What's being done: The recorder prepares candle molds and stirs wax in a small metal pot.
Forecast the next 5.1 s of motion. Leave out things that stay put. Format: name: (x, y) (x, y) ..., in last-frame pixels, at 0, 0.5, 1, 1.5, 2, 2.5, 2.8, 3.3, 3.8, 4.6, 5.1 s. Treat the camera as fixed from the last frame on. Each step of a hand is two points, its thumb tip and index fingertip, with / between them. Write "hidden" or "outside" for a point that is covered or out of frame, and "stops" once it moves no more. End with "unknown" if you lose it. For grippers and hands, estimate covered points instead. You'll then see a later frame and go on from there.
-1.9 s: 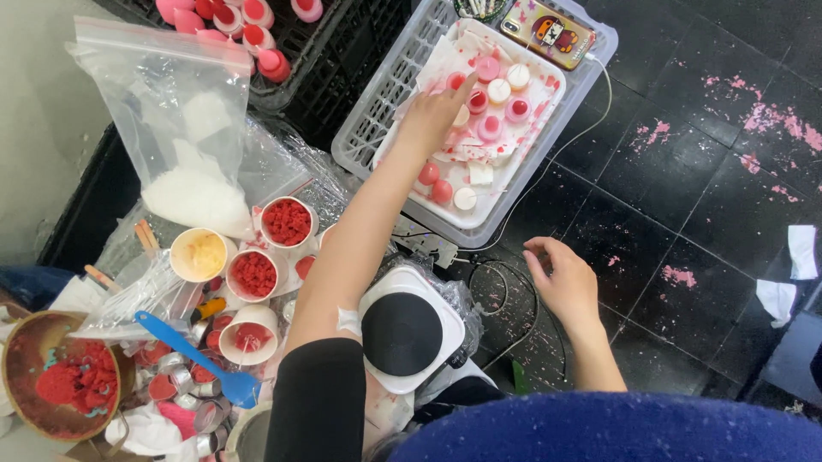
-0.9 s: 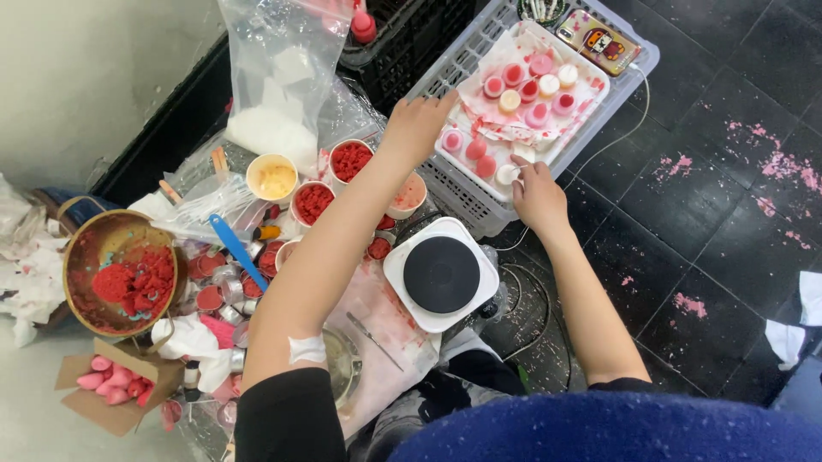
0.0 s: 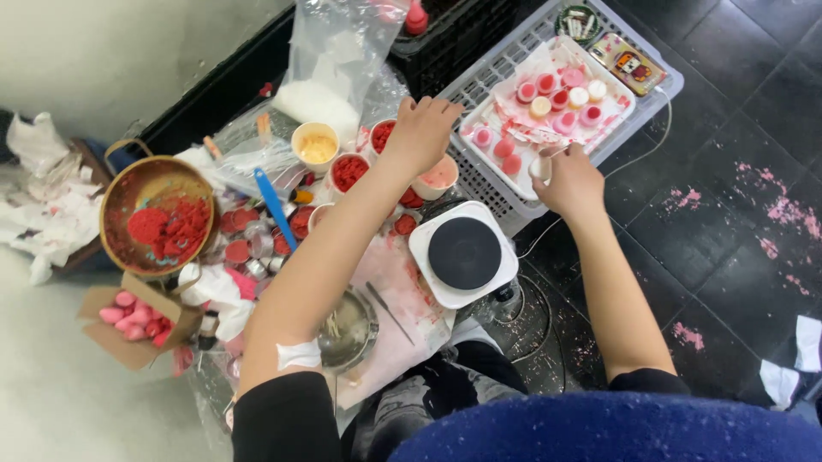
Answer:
white tealight candle: (539, 168) (381, 211) (364, 232) (350, 244) stops
white tealight candle: hidden hidden (282, 362) (282, 362) (282, 362) (259, 371) (249, 377) (250, 375) (253, 370) (207, 339) (455, 174)
wooden wick-holder stick: hidden hidden (278, 363) (278, 363) (278, 363) (255, 373) (243, 381) (238, 380) (181, 379) (214, 354) (231, 341)
left hand: (439, 129)/(458, 109) (321, 194)/(313, 167) (179, 404)/(153, 383) (252, 412)/(230, 393) (272, 400)/(220, 378) (253, 400)/(195, 391) (244, 408)/(174, 403) (250, 404)/(165, 407) (258, 390)/(172, 399) (207, 357)/(83, 368) (452, 197)/(398, 95)
right hand: (536, 183)/(546, 156) (390, 228)/(375, 192) (374, 241)/(361, 223) (341, 285)/(305, 238) (267, 382)/(261, 362) (267, 389)/(264, 377) (263, 407)/(271, 387) (264, 401)/(272, 385) (218, 401)/(226, 385) (242, 333)/(226, 311) (458, 202)/(454, 160)

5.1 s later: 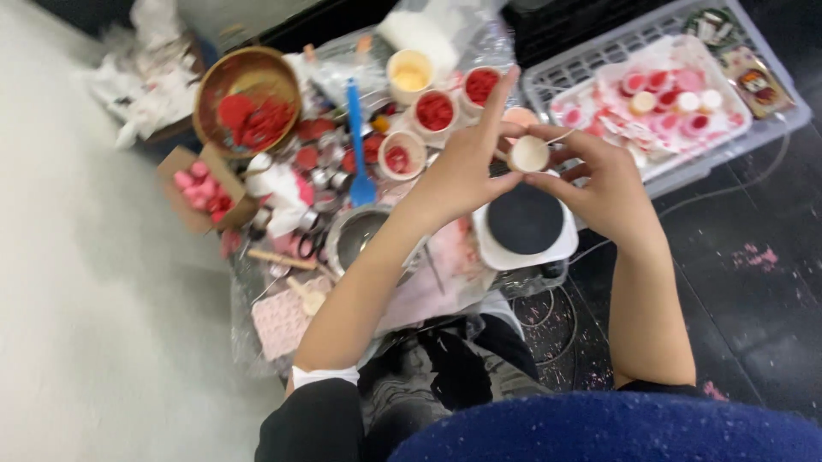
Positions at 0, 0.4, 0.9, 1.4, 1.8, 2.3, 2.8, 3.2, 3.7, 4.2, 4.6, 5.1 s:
white tealight candle: (529, 154) (650, 138) (582, 171) stops
white tealight candle: (313, 303) (313, 303) (313, 303) (313, 303) (313, 303) (313, 303) (313, 303) (306, 312) (278, 328) (301, 316) (294, 298) (490, 202)
wooden wick-holder stick: (304, 294) (304, 294) (304, 294) (304, 294) (304, 294) (304, 294) (299, 314) (303, 311) (277, 313) (261, 306) (267, 304) (257, 346)
left hand: (524, 174)/(505, 65) (596, 128)/(631, 59) (547, 115)/(557, 100) (538, 107)/(550, 96) (450, 94)/(451, 71) (203, 261)/(205, 249) (284, 317)/(269, 284) (282, 315)/(284, 302) (239, 318)/(241, 303) (235, 327)/(233, 320) (249, 306)/(235, 292) (411, 241)/(403, 202)
right hand: (529, 179)/(536, 138) (637, 158)/(663, 125) (572, 185)/(587, 163) (606, 173)/(639, 133) (501, 148)/(514, 95) (320, 290)/(300, 278) (321, 327)/(322, 317) (317, 317)/(309, 306) (293, 302)/(291, 296) (322, 328)/(299, 305) (308, 307)/(290, 283) (497, 224)/(498, 182)

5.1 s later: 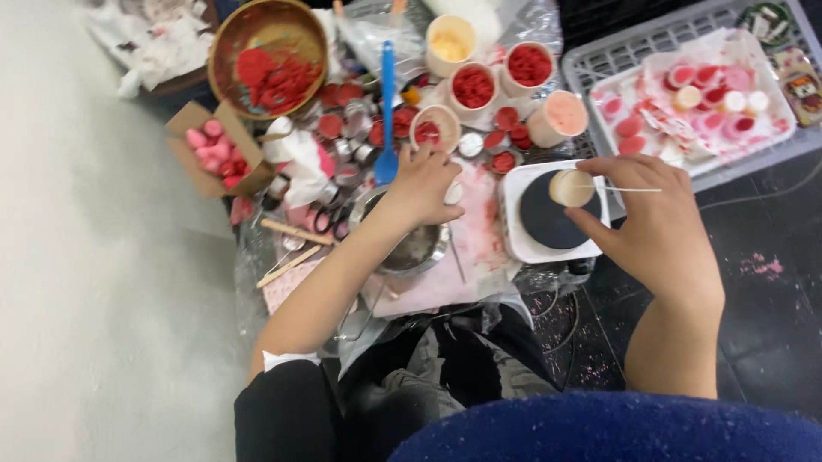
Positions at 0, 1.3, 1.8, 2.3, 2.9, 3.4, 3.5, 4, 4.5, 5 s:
white tealight candle: (452, 193) hidden hidden (621, 116) stops
white tealight candle: (572, 187) (699, 157) (689, 163) (654, 146) stops
small metal pot with wire handle: (402, 234) (402, 234) (402, 234) (402, 234) (402, 234) (402, 234) (402, 234) (402, 234) (402, 234) (404, 258)
crumpled white tissue: (299, 164) (299, 164) (299, 164) (299, 164) (299, 164) (299, 164) (299, 164) (282, 197) stops
left hand: (457, 215)/(456, 173) (624, 117)/(641, 103) (640, 139)/(638, 137) (613, 118)/(634, 102) (322, 126)/(303, 88) (287, 237)/(282, 227) (297, 242)/(287, 228) (292, 241)/(267, 213) (306, 267)/(273, 234) (389, 309)/(377, 291)
right hand: (570, 213)/(583, 168) (676, 178)/(697, 150) (665, 179)/(686, 161) (673, 148)/(716, 110) (413, 143)/(396, 85) (356, 185)/(357, 183) (358, 185)/(355, 181) (384, 250)/(377, 239) (402, 257)/(398, 247) (427, 264)/(423, 257)

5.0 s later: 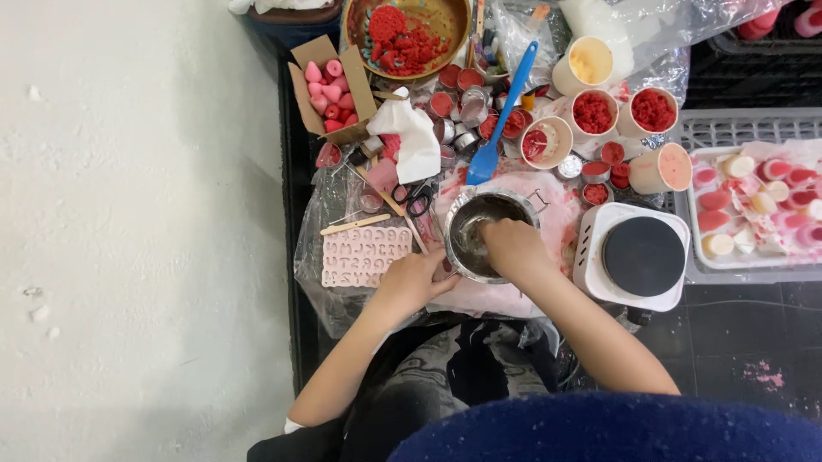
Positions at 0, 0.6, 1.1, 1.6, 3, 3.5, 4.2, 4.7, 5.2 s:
wooden wick-holder stick: (355, 223) (355, 223) (355, 223) (355, 223) (355, 223) (355, 223) (358, 211) (361, 209) (362, 203)
left hand: (458, 279)/(447, 259) (453, 281)/(446, 256) (453, 280)/(444, 255) (459, 276)/(447, 245) (362, 210)/(358, 193) (353, 202)/(340, 181) (336, 214)/(337, 210) stops
right hand: (495, 251)/(492, 243) (513, 231)/(507, 218) (541, 215)/(538, 202) (536, 230)/(539, 214) (510, 247)/(519, 227) (505, 256)/(509, 240) stops

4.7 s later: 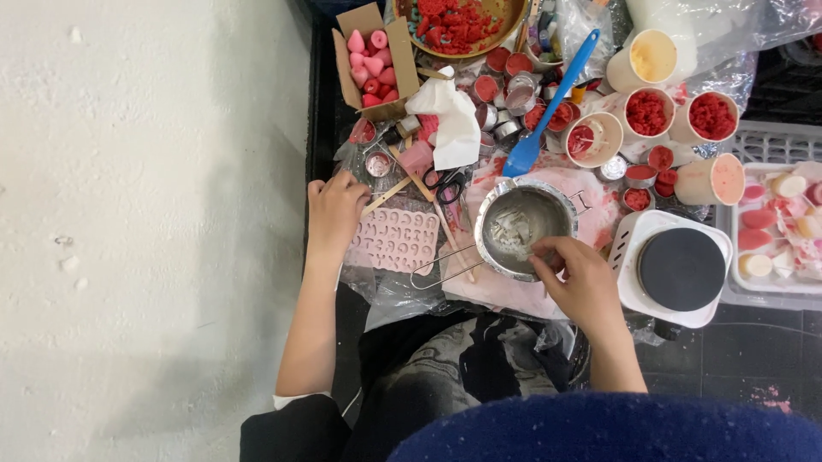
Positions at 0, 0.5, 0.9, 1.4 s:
left hand: (367, 197)/(366, 194) (363, 194)/(365, 192) (405, 193)/(399, 192) (394, 193)/(394, 191)
right hand: (533, 261)/(539, 247) (532, 265)/(535, 250) (543, 267)/(544, 254) (612, 236)/(614, 224)

